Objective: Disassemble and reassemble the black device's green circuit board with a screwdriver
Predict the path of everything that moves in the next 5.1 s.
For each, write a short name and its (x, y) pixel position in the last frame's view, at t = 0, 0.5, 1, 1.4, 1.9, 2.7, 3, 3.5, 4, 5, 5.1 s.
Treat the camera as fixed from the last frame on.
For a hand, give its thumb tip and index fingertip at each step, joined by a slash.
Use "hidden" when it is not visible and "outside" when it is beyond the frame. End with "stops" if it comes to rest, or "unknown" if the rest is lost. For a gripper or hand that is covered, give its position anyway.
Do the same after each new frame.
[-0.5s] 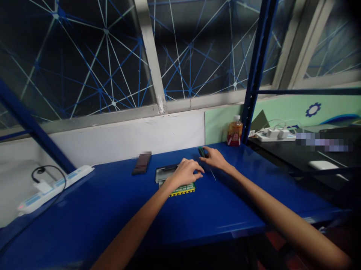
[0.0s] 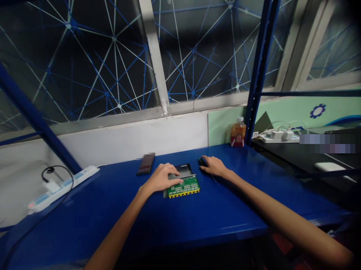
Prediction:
green and black screwdriver: (205, 163) (201, 173) stops
green circuit board with yellow ports: (184, 186) (184, 186) (184, 178) (182, 162) (181, 161) (179, 159) (179, 160) (183, 162) stops
left hand: (184, 181)/(182, 177) (181, 202)/(180, 181) (179, 188)/(178, 172) (179, 171)/(177, 157) (175, 170)/(171, 153) (173, 167)/(168, 152) (171, 167)/(168, 155) (171, 163)/(170, 176) (172, 161)/(169, 175) (172, 161)/(170, 179) (171, 161)/(170, 179)
right hand: (202, 166)/(202, 158) (196, 160)/(200, 151) (192, 161)/(194, 158) (193, 169)/(190, 153) (192, 168)/(190, 153) (190, 167)/(190, 151) (189, 165)/(189, 155) (197, 149)/(202, 166) (193, 151)/(198, 164) (193, 155)/(199, 171) (193, 156)/(200, 171)

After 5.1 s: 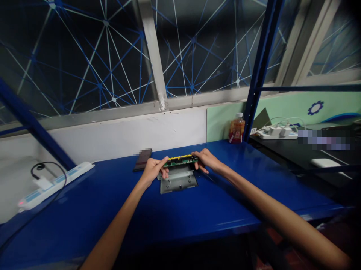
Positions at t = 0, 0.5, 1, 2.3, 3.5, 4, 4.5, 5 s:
green and black screwdriver: (201, 170) (201, 170) (201, 170) (201, 170) (201, 170) (201, 170) (201, 170) (195, 163)
green circuit board with yellow ports: (181, 161) (181, 161) (180, 163) (179, 162) (180, 184) stops
left hand: (169, 158)/(167, 176) (171, 161)/(168, 176) (172, 159)/(170, 174) (170, 164)/(172, 160) (170, 199)/(173, 178) (170, 198)/(173, 177) (172, 197)/(174, 177) (174, 194)/(174, 178)
right hand: (191, 152)/(197, 168) (191, 150)/(196, 166) (191, 152)/(203, 170) (190, 159)/(190, 160) (192, 193)/(191, 176) (192, 192)/(191, 175) (190, 168)/(195, 163) (193, 168)/(194, 162)

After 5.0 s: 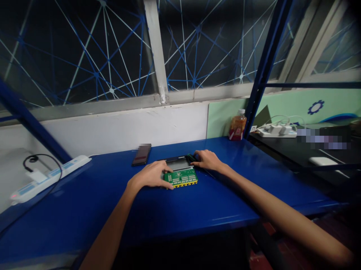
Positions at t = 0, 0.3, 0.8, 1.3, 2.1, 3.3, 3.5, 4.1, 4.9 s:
green and black screwdriver: (196, 158) (194, 157) (198, 148) (198, 147) (197, 148) (199, 145) (199, 146) (197, 147) (198, 144)
left hand: (173, 189)/(174, 173) (176, 185)/(174, 173) (181, 182)/(179, 170) (182, 175)/(181, 169) (192, 180)/(192, 180) (190, 173)/(191, 173) (189, 172)/(191, 174) (189, 173)/(191, 174) (187, 170)/(188, 163)
right hand: (193, 164)/(194, 157) (194, 159)/(195, 157) (198, 151)/(199, 148) (198, 150)/(199, 147) (196, 149)/(199, 146) (201, 145)/(205, 142) (200, 147)/(204, 143) (198, 150)/(199, 143) (199, 148)/(200, 142)

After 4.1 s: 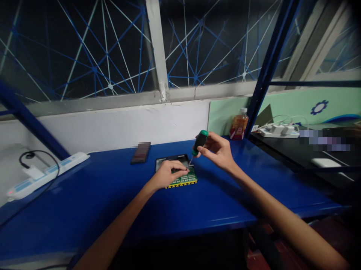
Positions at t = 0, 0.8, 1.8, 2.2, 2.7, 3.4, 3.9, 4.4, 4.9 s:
green and black screwdriver: (199, 146) (199, 144) (184, 153) (183, 155) (182, 154) (180, 155) stops
left hand: (189, 172)/(191, 174) (187, 169)/(188, 162) (183, 173)/(181, 174) (182, 174)/(182, 174) (180, 173)/(182, 174) (181, 172)/(181, 175) stops
right hand: (199, 149)/(200, 142) (199, 147)/(201, 140) (184, 162)/(184, 151) (182, 163)/(182, 151) (180, 161)/(173, 143) (179, 165)/(173, 144) (183, 164)/(174, 142) (178, 165)/(174, 144) (183, 164)/(175, 142)

